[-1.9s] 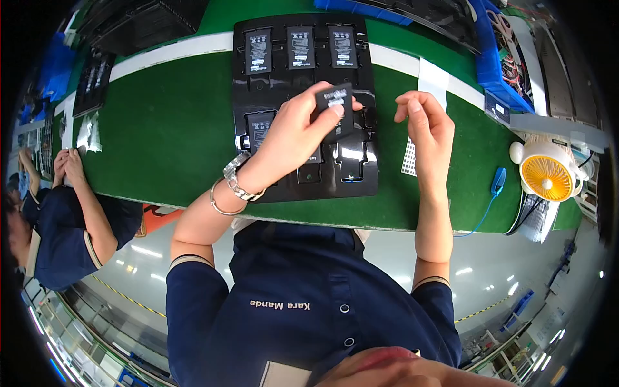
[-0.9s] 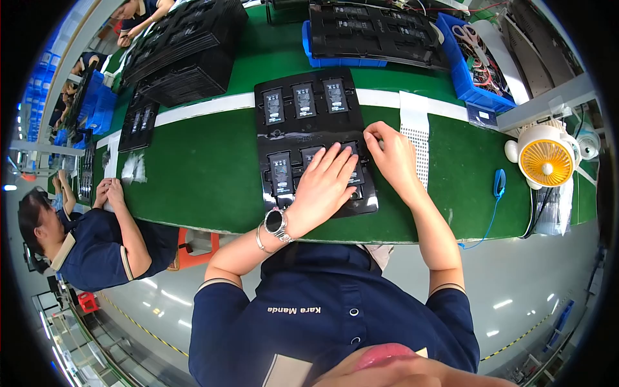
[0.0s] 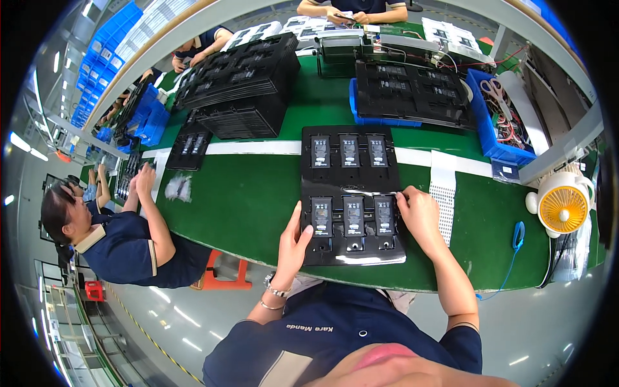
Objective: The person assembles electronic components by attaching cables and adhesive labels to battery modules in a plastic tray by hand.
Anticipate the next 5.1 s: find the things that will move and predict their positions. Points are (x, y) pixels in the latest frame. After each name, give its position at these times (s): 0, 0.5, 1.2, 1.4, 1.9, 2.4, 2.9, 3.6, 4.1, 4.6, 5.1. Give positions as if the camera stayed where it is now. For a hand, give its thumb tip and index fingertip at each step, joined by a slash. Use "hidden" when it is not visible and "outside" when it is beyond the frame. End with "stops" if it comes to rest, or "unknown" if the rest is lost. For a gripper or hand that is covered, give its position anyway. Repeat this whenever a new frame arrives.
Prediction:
black phone battery: (384, 216) (315, 222) hidden hidden hidden hidden hidden hidden hidden hidden hidden
black plastic tray with six batteries: (351, 190) (279, 187) (231, 65) (231, 65) (232, 65) (235, 62) stops
left hand: (312, 228)/(299, 202) (218, 238)/(219, 204) (221, 78)/(215, 80) (231, 84)/(220, 94) (276, 79)/(267, 62) (278, 74)/(273, 59) (305, 115)/(299, 89) (332, 187)/(326, 185) (329, 189)/(320, 190) (331, 186)/(324, 190) (331, 182)/(328, 186)
right hand: (399, 195)/(406, 200) (398, 200)/(398, 201) (385, 206)/(395, 211) (385, 208)/(395, 213) (382, 210)/(392, 215) (381, 214)/(391, 218) (379, 218)/(389, 221) (386, 214)/(394, 217) (394, 200)/(395, 199) (429, 141)/(421, 143) (438, 111)/(439, 115)

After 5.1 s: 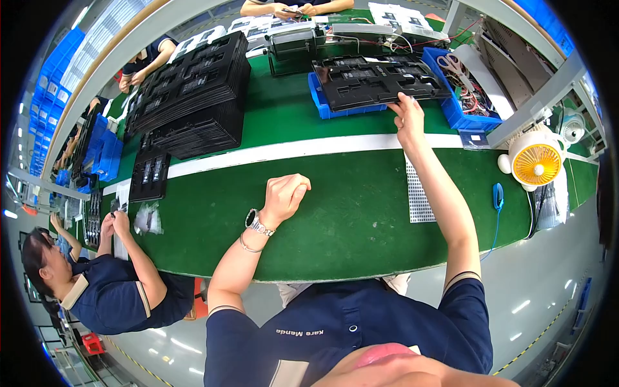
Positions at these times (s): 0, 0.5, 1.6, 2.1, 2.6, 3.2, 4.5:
black plastic tray with four batteries: (379, 79) (382, 118) (371, 153) (355, 166) (356, 159) (367, 132) (374, 76)
black phone battery: (356, 74) (358, 120) (343, 164) (336, 141) (345, 161) (352, 135) (354, 71)
left hand: (308, 182)/(305, 188) (322, 151)/(321, 144) (330, 185)/(344, 160) (329, 130)/(327, 133) (334, 175)/(344, 162) (316, 193)/(316, 163) (262, 384)/(242, 383)
right hand: (400, 93)/(402, 97) (416, 143)/(418, 143) (416, 162)/(413, 157) (413, 160)/(409, 157) (416, 158)/(410, 153) (422, 142)/(421, 141) (387, 123)/(383, 127)

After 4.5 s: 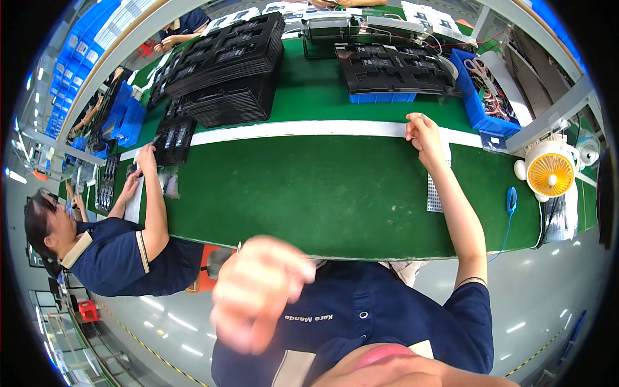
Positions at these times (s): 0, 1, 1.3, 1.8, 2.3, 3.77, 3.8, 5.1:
black plastic tray with six batteries: (173, 141) (173, 141) (173, 141) (173, 141) (173, 141) (173, 141) (173, 141) (272, 187)
left hand: (263, 361)/(243, 355) outside outside outside outside outside outside (311, 245)/(307, 224)
right hand: (399, 112)/(395, 115) (407, 151)/(403, 156) (408, 153)/(404, 158) (404, 157)/(401, 162) (398, 162)/(396, 168) (394, 165)/(391, 171) (394, 166)/(390, 171) (447, 156)/(443, 157)

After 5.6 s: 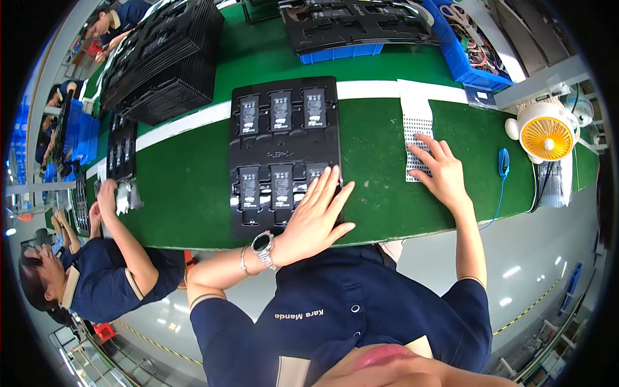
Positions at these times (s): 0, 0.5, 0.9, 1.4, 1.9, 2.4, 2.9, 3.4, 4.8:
black plastic tray with six batteries: (284, 155) (311, 154) stops
white sheet of small black stickers: (418, 130) (398, 133) (329, 152) (330, 161) (330, 164) (331, 166) (331, 171) (334, 171) (340, 182)
thin tweezers: hidden hidden hidden hidden (371, 147) (354, 145) hidden hidden (351, 185)
left hand: (351, 226)/(351, 183) (381, 190)/(383, 160) (317, 148)/(330, 145) (317, 161)/(317, 159) (314, 160)/(312, 160) (316, 164)/(316, 163) (325, 174)/(324, 171) (327, 176)/(325, 172) (328, 188)/(329, 181)
right hand: (415, 171)/(414, 148) (412, 144)/(415, 137) (330, 195)/(324, 174) (350, 146)/(352, 150) (375, 120)/(361, 131) (361, 136)/(354, 143) (338, 172)/(343, 167) (337, 173)/(344, 170) (335, 187)/(343, 186)

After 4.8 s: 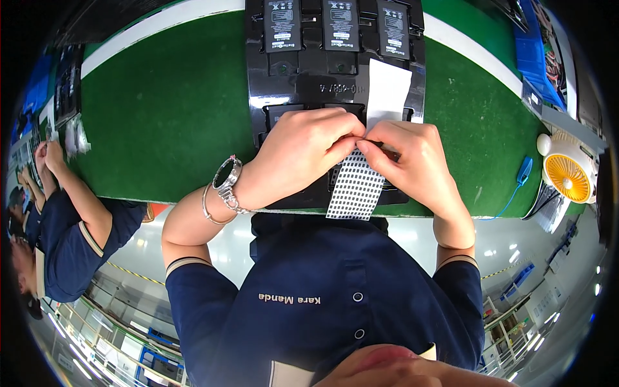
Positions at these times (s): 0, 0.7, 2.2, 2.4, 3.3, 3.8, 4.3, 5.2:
white sheet of small black stickers: (369, 141) (367, 102) (340, 131) stops
left hand: (350, 143)/(354, 135) (331, 96)/(340, 93) (360, 145)/(361, 136) (362, 145)/(359, 133) (357, 146)/(358, 132) (359, 153)/(361, 132) (357, 153)/(360, 133) (360, 146)/(360, 129)
right hand: (361, 146)/(370, 144) (391, 107)/(386, 104) (374, 139)/(377, 133) (376, 140)/(379, 133) (372, 155)/(377, 155) (372, 152)/(378, 154) (371, 153)/(374, 152) (377, 143)/(382, 140)

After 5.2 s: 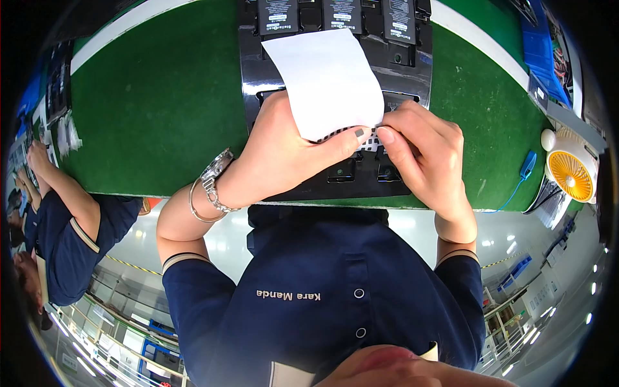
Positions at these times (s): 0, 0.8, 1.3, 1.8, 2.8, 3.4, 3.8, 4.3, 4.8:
white sheet of small black stickers: (340, 116) (348, 120) (347, 120) (347, 118) (351, 120) stops
right hand: (379, 131)/(385, 129) (378, 142)/(383, 143) (378, 135)/(385, 135) (378, 133)/(387, 131) (380, 137)/(387, 140) (375, 136)/(377, 133) (382, 127)/(390, 126) (378, 130)/(387, 128) (376, 131)/(388, 131)

